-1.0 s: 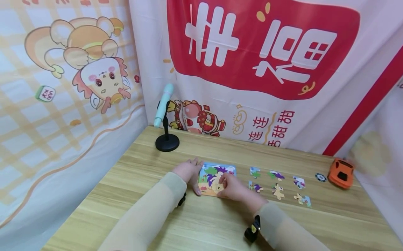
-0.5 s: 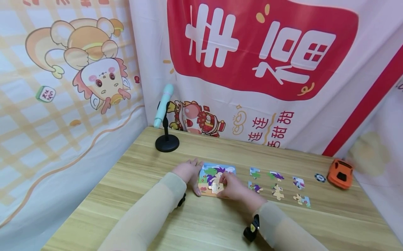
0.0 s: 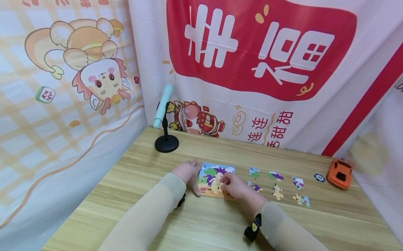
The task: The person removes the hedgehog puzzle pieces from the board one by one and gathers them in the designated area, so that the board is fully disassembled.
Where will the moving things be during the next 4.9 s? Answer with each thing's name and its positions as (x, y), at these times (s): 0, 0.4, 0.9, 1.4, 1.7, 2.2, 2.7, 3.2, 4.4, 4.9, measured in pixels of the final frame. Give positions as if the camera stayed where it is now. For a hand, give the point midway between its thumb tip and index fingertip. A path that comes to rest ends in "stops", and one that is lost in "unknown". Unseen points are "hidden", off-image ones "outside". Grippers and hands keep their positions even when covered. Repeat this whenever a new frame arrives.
cream hedgehog body puzzle piece: (217, 185) (217, 185) (247, 177) (280, 203) (279, 210) stops
right hand: (218, 184) (220, 184) (250, 175) (280, 197) (279, 205) (280, 200) (250, 182) (223, 188) (223, 188) (228, 183)

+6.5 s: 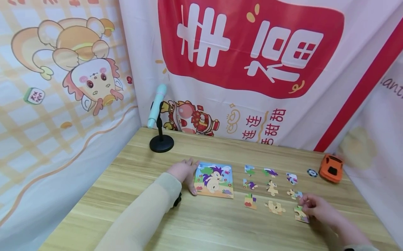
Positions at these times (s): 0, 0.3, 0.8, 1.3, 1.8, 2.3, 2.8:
left hand: (195, 175) (195, 175) (195, 176) (197, 167) (199, 135) (201, 145) (199, 149)
right hand: (297, 207) (297, 207) (282, 189) (275, 156) (273, 143) (262, 157) (259, 163)

